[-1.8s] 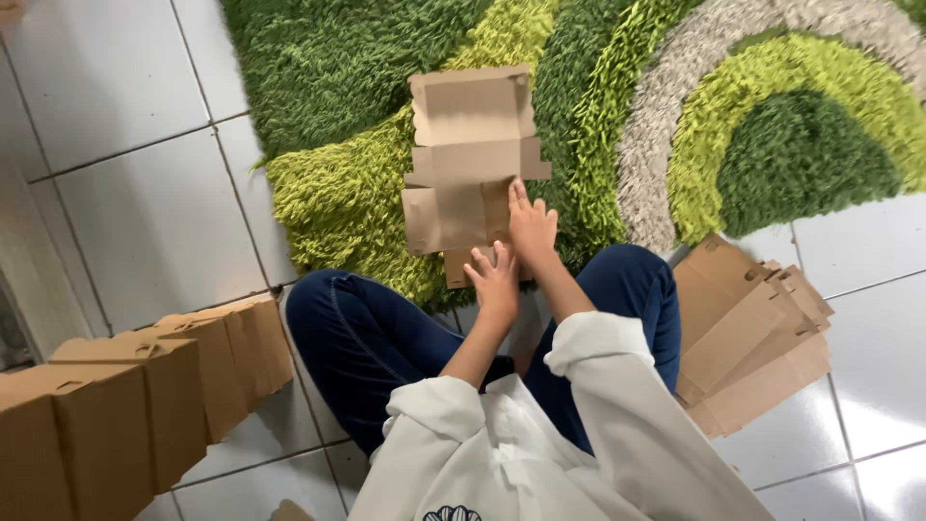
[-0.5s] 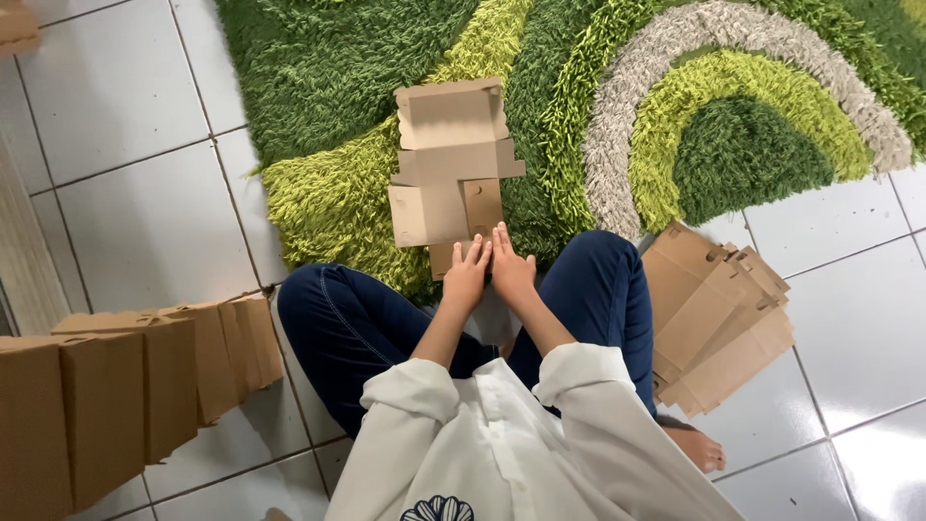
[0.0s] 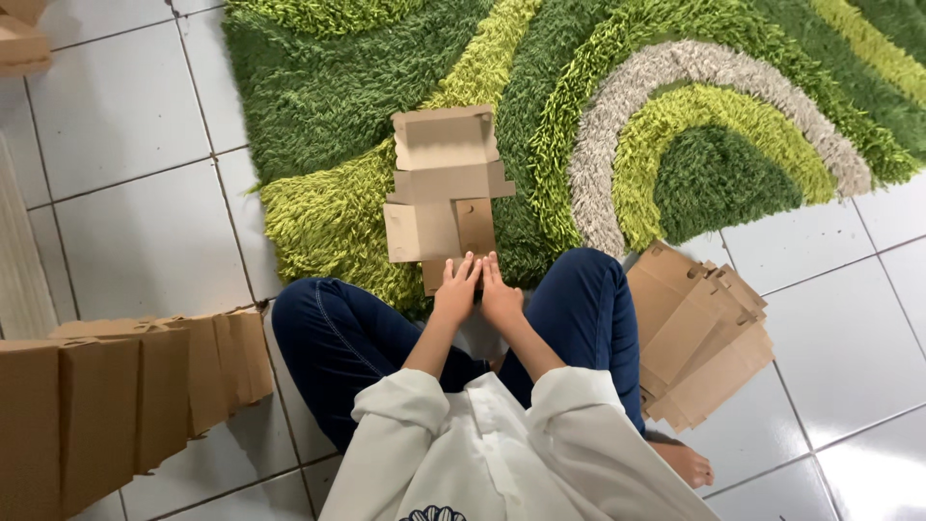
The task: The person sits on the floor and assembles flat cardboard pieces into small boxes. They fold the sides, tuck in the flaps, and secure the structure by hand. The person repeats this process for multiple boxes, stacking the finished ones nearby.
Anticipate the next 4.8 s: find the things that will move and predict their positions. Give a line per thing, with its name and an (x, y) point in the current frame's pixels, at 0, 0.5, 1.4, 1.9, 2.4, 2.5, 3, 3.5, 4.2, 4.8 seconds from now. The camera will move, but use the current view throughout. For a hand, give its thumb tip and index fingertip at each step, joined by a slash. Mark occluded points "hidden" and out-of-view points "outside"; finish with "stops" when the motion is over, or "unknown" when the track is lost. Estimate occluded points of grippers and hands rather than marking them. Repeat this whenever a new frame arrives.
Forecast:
left hand: (465, 292)/(480, 262) (410, 306)/(391, 281) (449, 285)/(463, 243) (457, 275)/(466, 248) (448, 276)/(453, 246) (445, 276)/(450, 246) (453, 285)/(453, 259) (449, 312)/(448, 281) (443, 314)/(442, 283) (443, 314)/(444, 288)
right hand: (487, 305)/(486, 260) (489, 310)/(486, 258) (488, 302)/(483, 252) (482, 278)/(472, 239) (430, 249)/(422, 227) (434, 256)/(419, 232) (440, 250)/(419, 216) (429, 235)/(414, 210) (427, 279)/(416, 238) (431, 275)/(421, 259)

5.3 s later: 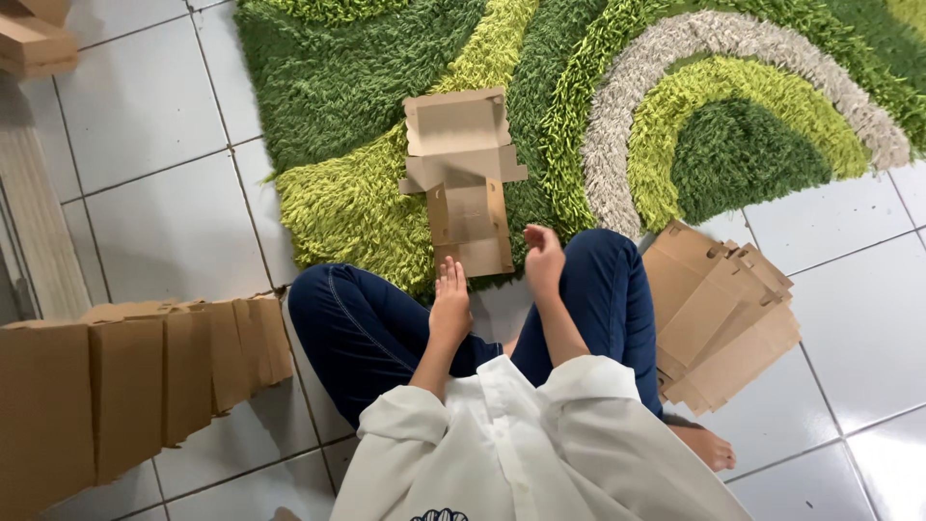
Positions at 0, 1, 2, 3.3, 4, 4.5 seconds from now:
left hand: (458, 310)/(457, 265) (462, 306)/(461, 266) (458, 298)/(460, 244) (482, 267)/(491, 247) stops
right hand: (537, 252)/(527, 226) (506, 282)/(495, 238) (509, 282)/(498, 253) (519, 230)/(508, 186) (508, 214)/(500, 183) (504, 201)/(499, 172)

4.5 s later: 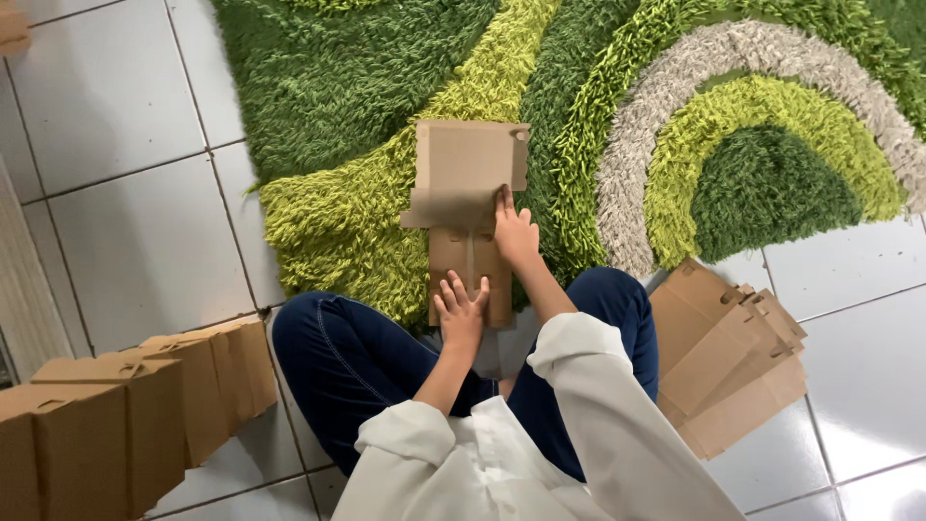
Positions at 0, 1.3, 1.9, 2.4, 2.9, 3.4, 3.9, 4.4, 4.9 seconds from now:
brown cardboard box blank: (467, 223) (465, 229) (463, 231) (465, 232) (432, 226) (442, 222) (457, 228) (458, 218) (461, 219)
left hand: (473, 297)/(485, 279) (459, 301)/(481, 284) (454, 302)/(479, 288) (459, 296)/(478, 285) (430, 315)/(442, 292) (505, 318)/(505, 286) (401, 288)/(401, 264) (401, 249)/(407, 236) (422, 259)/(422, 258)
right hand: (504, 227)/(501, 193) (486, 286)/(489, 265) (484, 308)/(483, 284) (483, 315)/(478, 296) (493, 298)/(484, 288) (507, 281)/(523, 272) (494, 303)/(477, 292) (444, 289)/(455, 251) (459, 265)/(462, 266)

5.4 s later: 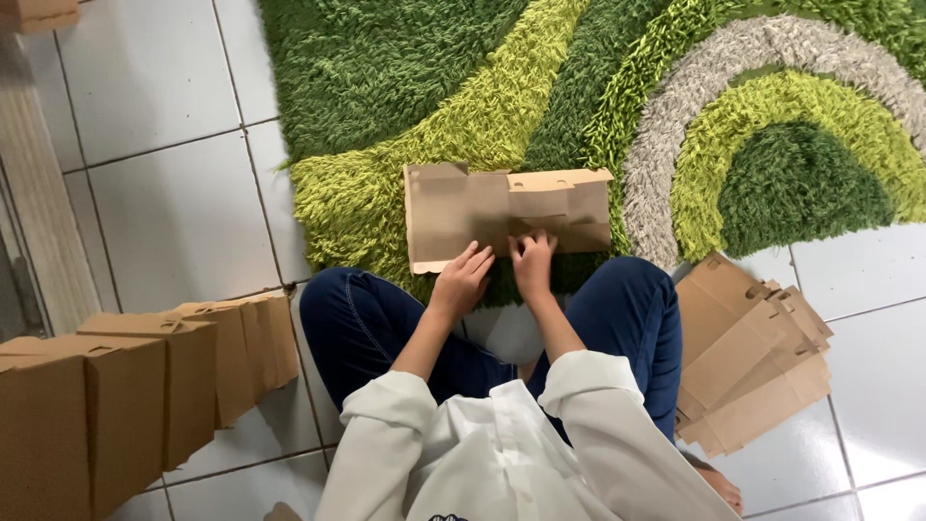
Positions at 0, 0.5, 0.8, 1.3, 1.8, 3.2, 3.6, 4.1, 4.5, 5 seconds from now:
brown cardboard box blank: (503, 217) (503, 213) (503, 213) (505, 210) (505, 208) (507, 213) (507, 215) (505, 218) (473, 212) (465, 218)
left hand: (489, 278)/(494, 254) (486, 271)/(495, 252) (489, 267)/(496, 251) (480, 280)/(493, 248) (480, 289)/(490, 244) (484, 294)/(490, 247) (484, 295)/(490, 247) (470, 292)/(486, 248) (479, 278)/(471, 273) (470, 289)/(456, 281)
right hand: (509, 238)/(515, 242) (512, 287)/(499, 252) (512, 288)/(499, 249) (509, 274)/(495, 242) (511, 278)/(497, 239) (507, 279)/(494, 241) (527, 267)/(510, 251) (569, 243)/(569, 236) (507, 284)/(507, 275) (499, 324)/(499, 307)

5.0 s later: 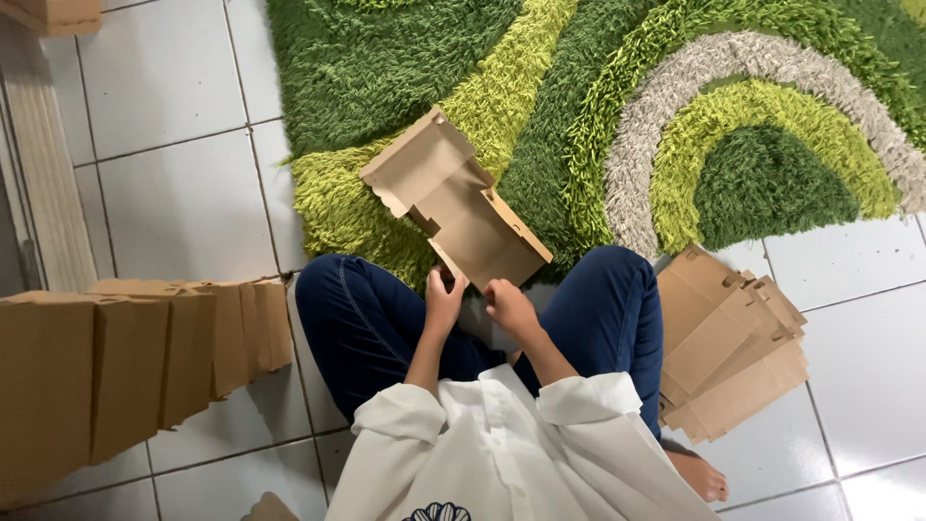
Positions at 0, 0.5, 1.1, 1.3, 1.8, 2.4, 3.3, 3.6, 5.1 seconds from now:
brown cardboard box blank: (454, 204) (463, 205) (460, 196) (462, 195) (461, 194) (477, 201) stops
right hand: (488, 310)/(488, 294) (488, 298)/(493, 292) (476, 278)/(490, 269) (472, 290)/(480, 274) (482, 294)/(485, 292) (480, 274)/(482, 271) (479, 271)/(480, 266) stops

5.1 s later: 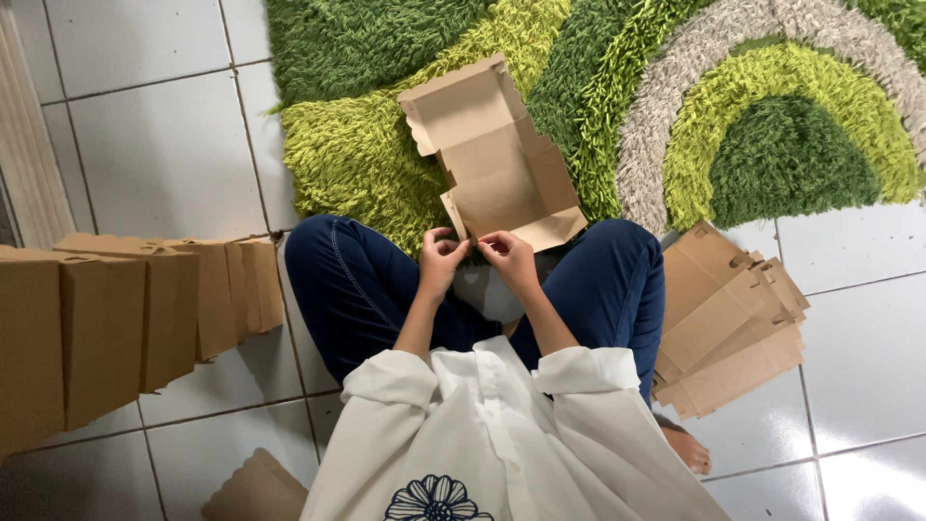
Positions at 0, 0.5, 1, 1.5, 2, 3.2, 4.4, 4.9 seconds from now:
brown cardboard box blank: (486, 164) (485, 164) (486, 162) (486, 159) (486, 159) (490, 160) (454, 172) (454, 173)
left hand: (468, 242)/(449, 231) (470, 244)/(451, 228) (468, 246)/(462, 223) (461, 248)/(461, 225) (459, 249)/(458, 225) (449, 242)/(449, 230) (486, 269)/(488, 269) (482, 241)/(480, 239)
right hand: (478, 246)/(480, 240) (483, 242)/(476, 234) (492, 244)/(476, 228) (491, 250)/(471, 227) (486, 257)/(474, 227) (575, 199)/(596, 182) (508, 229)/(513, 227) (509, 234)/(511, 236)

